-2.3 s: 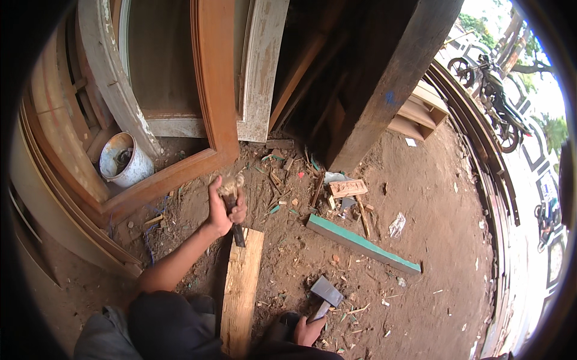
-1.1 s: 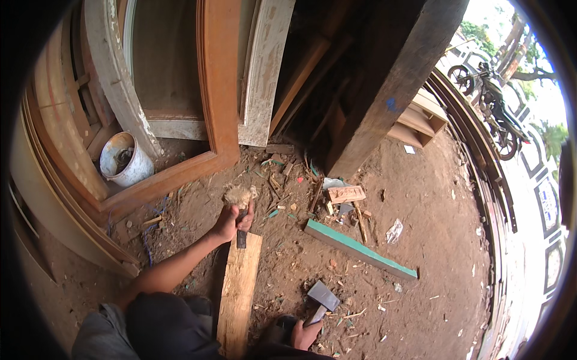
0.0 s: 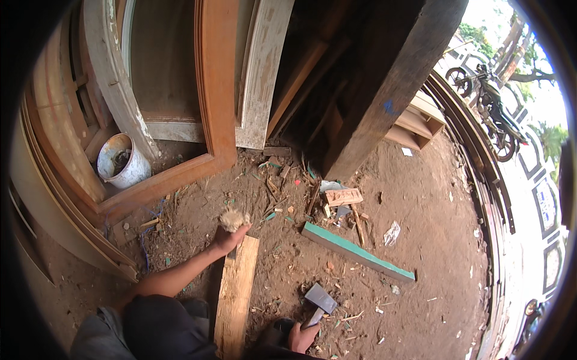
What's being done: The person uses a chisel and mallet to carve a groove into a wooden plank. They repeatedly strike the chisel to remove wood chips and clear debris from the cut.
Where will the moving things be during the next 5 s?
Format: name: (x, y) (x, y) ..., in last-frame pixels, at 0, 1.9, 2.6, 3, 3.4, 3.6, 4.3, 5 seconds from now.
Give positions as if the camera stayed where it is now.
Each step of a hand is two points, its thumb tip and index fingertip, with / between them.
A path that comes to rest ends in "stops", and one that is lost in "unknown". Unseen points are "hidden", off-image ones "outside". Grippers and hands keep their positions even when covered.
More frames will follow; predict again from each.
chisel with frayed wooden handle: (234, 230) (232, 233) (233, 229) (232, 229) (232, 227) (231, 218) (230, 220) (238, 227)
left hand: (246, 219)/(236, 226) (249, 226)/(240, 229) (251, 224)/(245, 226) (249, 221)/(241, 228) (251, 215)/(241, 222) (247, 209)/(235, 218) (242, 202)/(233, 212) (247, 212)/(247, 224)

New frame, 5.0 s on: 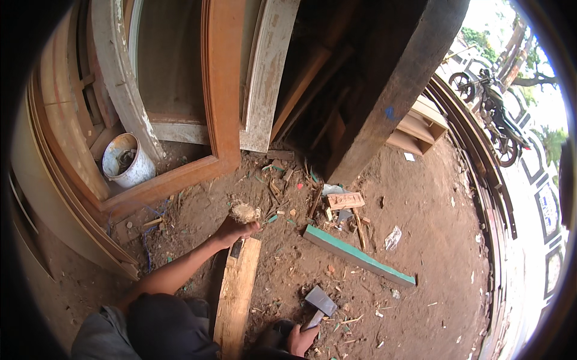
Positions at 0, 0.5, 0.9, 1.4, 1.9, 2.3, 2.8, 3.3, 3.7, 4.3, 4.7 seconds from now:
chisel with frayed wooden handle: (241, 228) (242, 238) (226, 203) (231, 219) (234, 228) (230, 209) (235, 217) (237, 235) (232, 214) (231, 223) (234, 229)
left hand: (250, 213)/(250, 226) (240, 215)/(250, 236) (206, 178)/(226, 204) (213, 188)/(237, 216) (226, 199)/(236, 224) (208, 183)/(229, 211) (220, 192)/(238, 218) (220, 201)/(239, 227) (202, 192)/(231, 216) (209, 198)/(235, 222) (210, 201)/(238, 226)
right hand: (298, 326)/(318, 323) (298, 326)/(318, 324) (299, 326)/(319, 323) (298, 326)/(319, 324) (298, 327)/(318, 324) (298, 327)/(318, 324) (298, 327)/(317, 324) (299, 326)/(319, 323) (300, 327)/(320, 323) (418, 299)/(454, 256) (333, 322)/(354, 285)

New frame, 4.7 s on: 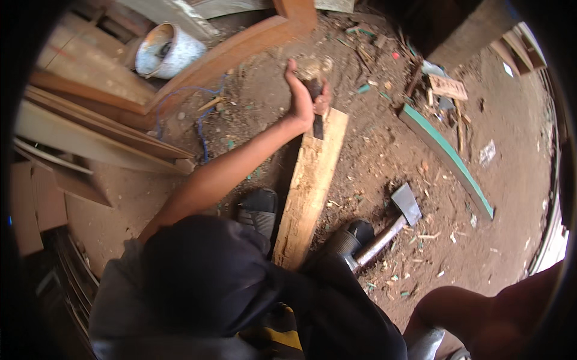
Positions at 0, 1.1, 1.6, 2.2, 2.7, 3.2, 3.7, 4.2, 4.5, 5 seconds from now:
chisel with frayed wooden handle: (316, 96) (310, 103) (310, 104) (312, 105) (320, 103) (324, 96) (321, 105) (305, 104) stops
hatchet-like metal mallet: (395, 225) (395, 225) (399, 226) (412, 218) (379, 26) (356, 16) (379, 73) (409, 187) stops
left hand: (280, 60)/(321, 94) (335, 85)/(333, 91) (331, 78)/(311, 96) (327, 78)/(315, 95) (335, 87)/(326, 100) (339, 89)/(329, 100) (336, 86)/(331, 92) (315, 78)/(308, 86) stops

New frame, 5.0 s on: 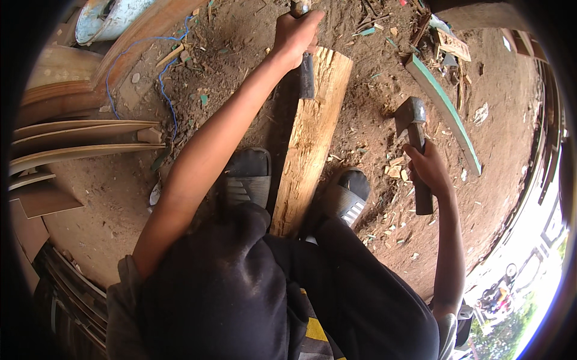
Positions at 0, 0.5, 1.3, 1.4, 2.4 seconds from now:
chisel with frayed wooden handle: (305, 47) (304, 48) (308, 85) (308, 84) (324, 79)
hatchet-like metal mallet: (417, 141) (417, 142) (413, 145) (413, 146) (434, 98)
left hand: (321, 14)/(310, 27) (318, 12)/(304, 27) (332, 57)/(311, 75) (332, 57)/(312, 75) (350, 63)/(337, 82)
right hand: (407, 145)/(414, 152) (407, 147)/(414, 152) (405, 151)/(411, 156) (403, 152)/(410, 156) (431, 91)/(425, 101)

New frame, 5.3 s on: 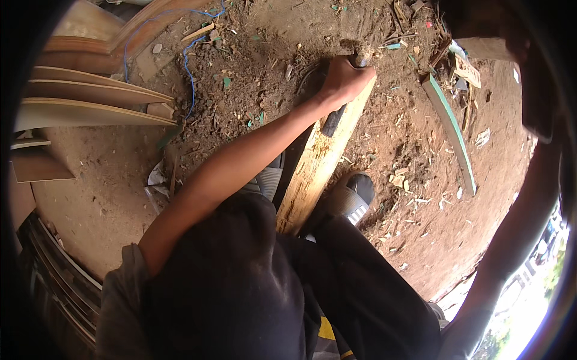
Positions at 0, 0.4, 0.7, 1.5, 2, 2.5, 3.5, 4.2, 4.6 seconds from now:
chisel with frayed wooden handle: (347, 88) (346, 90) (346, 91) (347, 94) (314, 112) (306, 150) (305, 151) (307, 158) (294, 149)
hatchet-like metal mallet: (523, 63) (446, 70) (522, 61) (463, 70) (439, 133) (416, 172) (410, 166) stops
pale grooved wooden plank: (322, 153) (322, 153) (322, 153) (322, 153) (322, 153) (322, 153) (327, 137) (336, 141) (334, 124)
left hand: (370, 72)/(361, 87) (368, 77)/(362, 86) (367, 78)/(361, 86) (372, 81)/(364, 93) (344, 95)/(320, 108) (301, 150)/(317, 134) (306, 153)/(309, 122) (303, 162)/(314, 137) (301, 150)/(306, 130)
right hand: (495, 18)/(474, 21) (444, 65)/(445, 79) (481, 12)/(472, 19) (437, 44)/(437, 37) (430, 133)/(428, 140) (409, 181)/(409, 189) (329, 82)/(354, 65) (355, 98)/(356, 76) (356, 74)/(357, 58)

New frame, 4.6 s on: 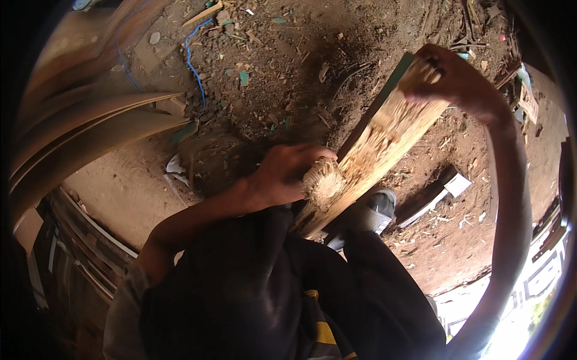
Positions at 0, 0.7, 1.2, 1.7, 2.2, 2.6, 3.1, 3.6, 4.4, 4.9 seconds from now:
chisel with frayed wooden handle: (320, 181) (206, 133) (232, 147) (210, 156) (147, 132) (184, 57) (474, 11) (429, 29) hidden hidden
pale grooved wooden plank: (371, 144) (369, 133) (369, 133) (360, 127) (363, 148) (369, 155) stops
left hand: (327, 182)/(337, 160) (214, 142)/(205, 131) (241, 156)/(234, 144) (232, 156)/(228, 150) (157, 112)/(152, 131) (245, 10)/(208, 49) (521, 102)/(496, 49) (419, 33)/(416, 23) (466, 45)/(463, 39) (462, 41)/(459, 39)
right hand: (411, 97)/(414, 67) (477, 98)/(476, 84) (430, 60)/(443, 39) (402, 25)/(421, 19) (423, 70)/(446, 64) (443, 116)/(453, 103) (443, 189)/(442, 187) (421, 192)/(437, 194) stops

